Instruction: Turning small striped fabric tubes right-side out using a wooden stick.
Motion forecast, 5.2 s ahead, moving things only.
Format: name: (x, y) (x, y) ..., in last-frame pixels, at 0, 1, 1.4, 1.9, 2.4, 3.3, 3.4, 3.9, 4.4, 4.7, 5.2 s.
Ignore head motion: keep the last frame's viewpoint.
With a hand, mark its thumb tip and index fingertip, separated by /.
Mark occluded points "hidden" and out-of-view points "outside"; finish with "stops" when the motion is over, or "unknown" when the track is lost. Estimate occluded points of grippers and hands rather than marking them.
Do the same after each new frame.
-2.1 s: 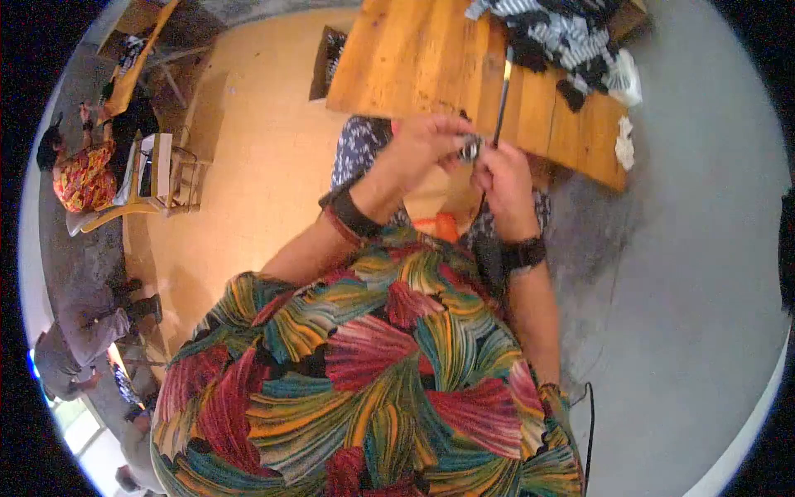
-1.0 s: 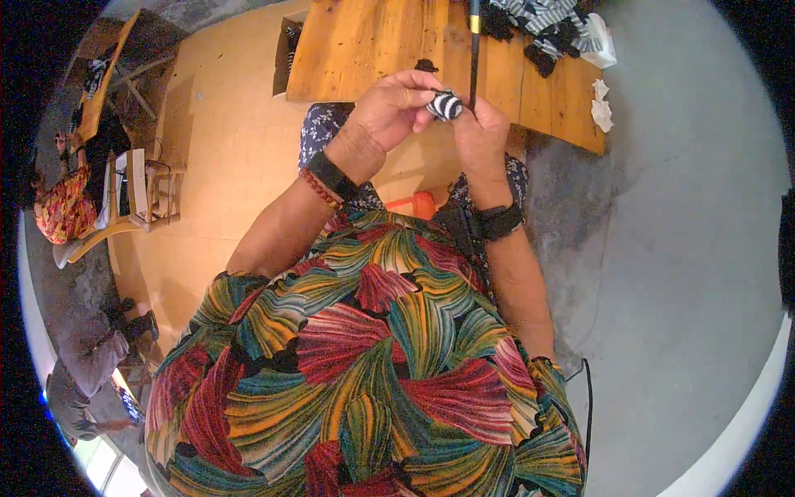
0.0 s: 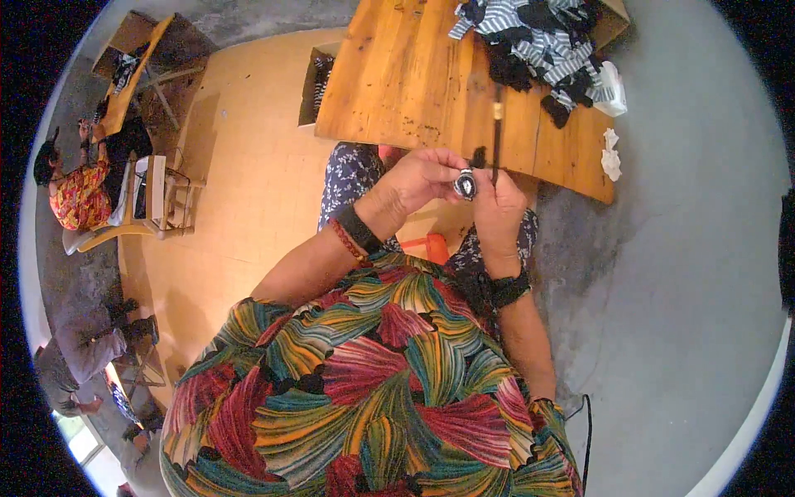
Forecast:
black-and-white striped fabric tube with black end: (466, 184) (454, 160) (450, 147) (447, 142) (406, 125) (409, 137) (409, 137) (392, 111) (405, 119) (410, 136) (386, 129)
dark wooden stick with gold band: (497, 149) (501, 157) (489, 142) (474, 131) (455, 170) (440, 173) (437, 172) (432, 163) (428, 154) (434, 163) (419, 162)
left hand: (458, 170)/(463, 169) (454, 184)/(461, 161) (453, 152)/(460, 146) (444, 136)/(453, 144) (384, 102)/(393, 100) (394, 100)/(410, 121) (393, 100)/(412, 122) (419, 111)/(424, 130) (401, 90)/(411, 84) (415, 100)/(412, 99) (382, 96)/(394, 100)
right hand: (478, 173)/(477, 177) (475, 163)/(482, 148) (457, 164)/(469, 136) (445, 160)/(460, 131) (482, 190)/(485, 190) (449, 190)/(446, 201) (446, 187)/(440, 202) (426, 154)/(421, 156) (432, 164)/(426, 182) (437, 170)/(436, 185) (427, 175)/(432, 184)

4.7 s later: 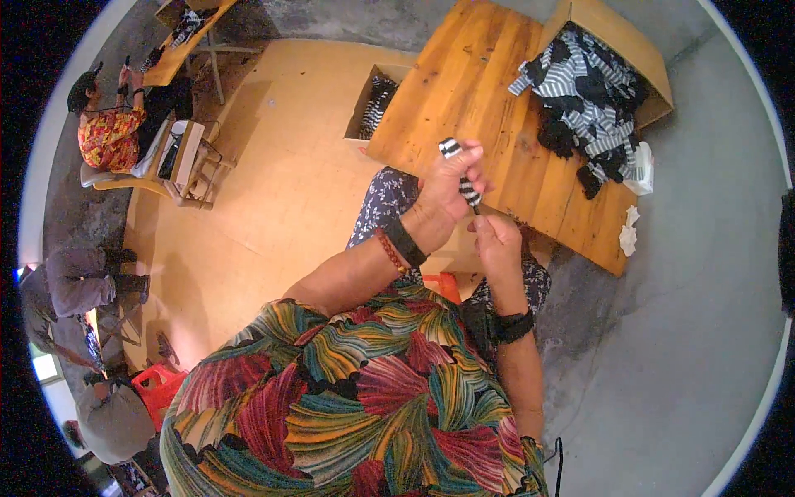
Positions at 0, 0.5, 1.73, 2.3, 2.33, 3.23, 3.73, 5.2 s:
black-and-white striped fabric tube with black end: (463, 181) (442, 169) (443, 159) (454, 141) (454, 140) (442, 148) (453, 173) (471, 174)
left hand: (476, 150)/(473, 147) (447, 137)/(456, 144) (473, 157)/(460, 145) (482, 148)/(484, 137) (476, 144)/(485, 138) (461, 148)/(463, 175) (460, 142)/(473, 160) (452, 128)/(483, 144)
right hand: (480, 218)/(474, 231) (469, 220)/(470, 230) (469, 224)/(462, 237) (479, 222)/(472, 235) (479, 223)/(473, 237) (473, 233)/(469, 249) (474, 224)/(467, 239) (485, 215)/(475, 230)

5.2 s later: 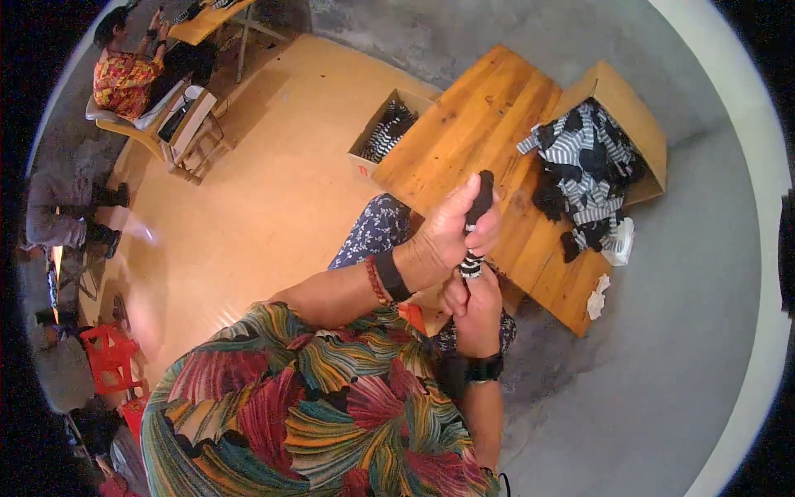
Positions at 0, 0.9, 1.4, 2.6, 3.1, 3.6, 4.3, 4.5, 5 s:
black-and-white striped fabric tube with black end: (476, 224) (470, 217) (486, 218) (494, 250) (500, 237) (505, 249) (493, 250) (488, 251) (487, 237)
left hand: (471, 179)/(494, 199) (466, 162)/(502, 180) (482, 171)/(505, 196) (508, 201)/(518, 218) (510, 192)/(516, 204) (515, 224)/(520, 244) (509, 209)/(515, 219) (505, 212)/(511, 220) (493, 186)/(501, 190)
right hand: (478, 263)/(466, 275) (479, 270)/(471, 277) (485, 269)/(478, 281) (488, 280)/(480, 297) (493, 289)/(482, 301) (490, 277)/(475, 291) (479, 279)/(467, 288) (474, 280)/(466, 295) (476, 274)/(466, 284)

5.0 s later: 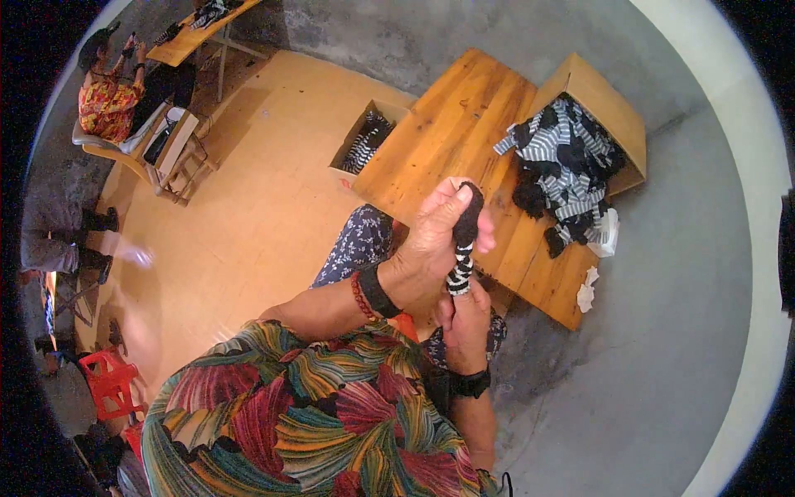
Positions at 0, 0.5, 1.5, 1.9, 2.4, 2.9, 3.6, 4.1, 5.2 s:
black-and-white striped fabric tube with black end: (465, 240) (468, 233) (471, 241) (472, 247) (466, 241) (471, 246) (475, 246) (482, 239) (471, 248)
left hand: (465, 189)/(474, 192) (473, 202)/(485, 194) (489, 210)/(495, 214) (485, 193)/(491, 195) (474, 201)/(479, 202) (483, 220)/(487, 221) (483, 201)/(494, 212) (489, 209)/(501, 209) (476, 204)/(473, 219)
right hand: (457, 277)/(448, 287) (474, 270)/(465, 279) (470, 276)/(457, 287) (468, 283)/(457, 296) (470, 278)/(460, 288) (462, 275)/(451, 289) (469, 280)/(456, 290) (474, 272)/(456, 283) (494, 287)/(481, 293)

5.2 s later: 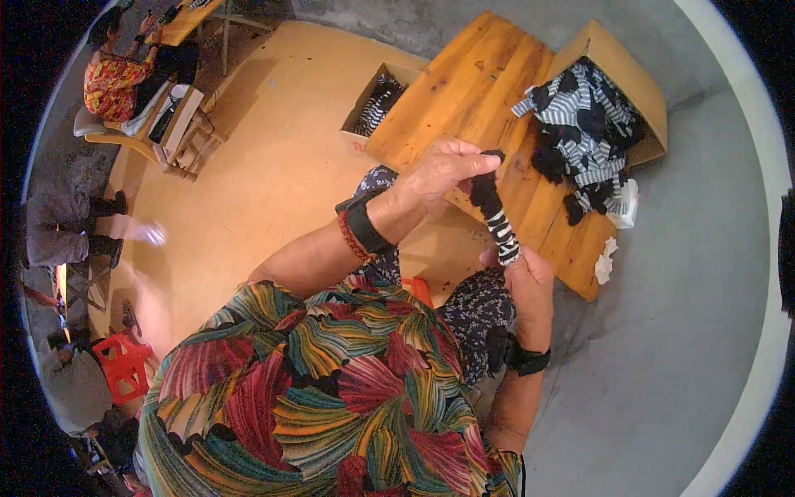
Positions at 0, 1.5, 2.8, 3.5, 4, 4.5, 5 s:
black-and-white striped fabric tube with black end: (491, 207) (484, 237) (491, 207) (482, 211) (486, 215) (495, 217) (494, 231)
left hand: (496, 160)/(493, 176) (495, 227)/(495, 202) (492, 166)/(504, 180) (492, 173)/(493, 185) (491, 174)/(497, 194) (504, 198)/(506, 187) (522, 213)/(530, 176)
right hand: (514, 249)/(500, 255) (484, 266)/(477, 280) (490, 255)/(480, 263) (483, 262)/(476, 270) (473, 251)/(465, 270) (493, 260)/(482, 274) (480, 263)/(473, 281)

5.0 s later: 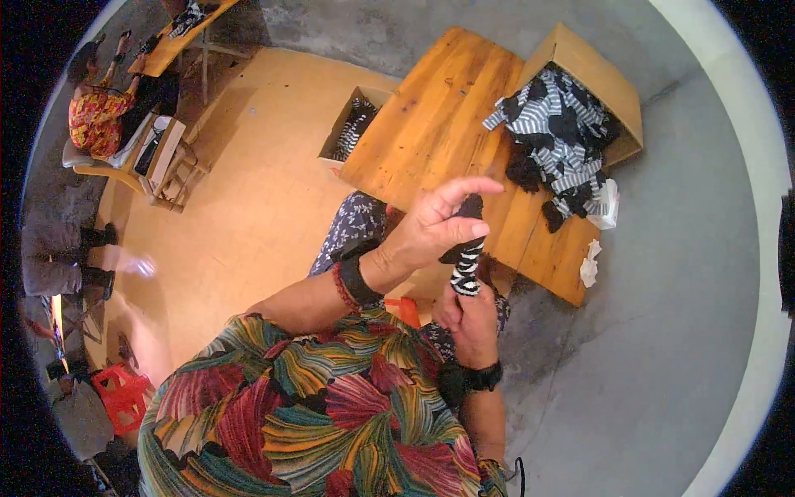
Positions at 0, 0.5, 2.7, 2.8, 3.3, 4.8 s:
black-and-white striped fabric tube with black end: (467, 248) (459, 228) (468, 254) (464, 258) (458, 238) (468, 229)
left hand: (491, 230)/(498, 192) (462, 190)/(465, 198) (481, 245)/(481, 241) (483, 239)/(486, 232) (468, 208)/(471, 214) (469, 192)/(472, 203)
right hand: (458, 281)/(452, 299) (460, 274)/(454, 281) (472, 283)/(463, 286) (460, 286)/(458, 304) (459, 266)/(453, 283) (480, 270)/(475, 274)

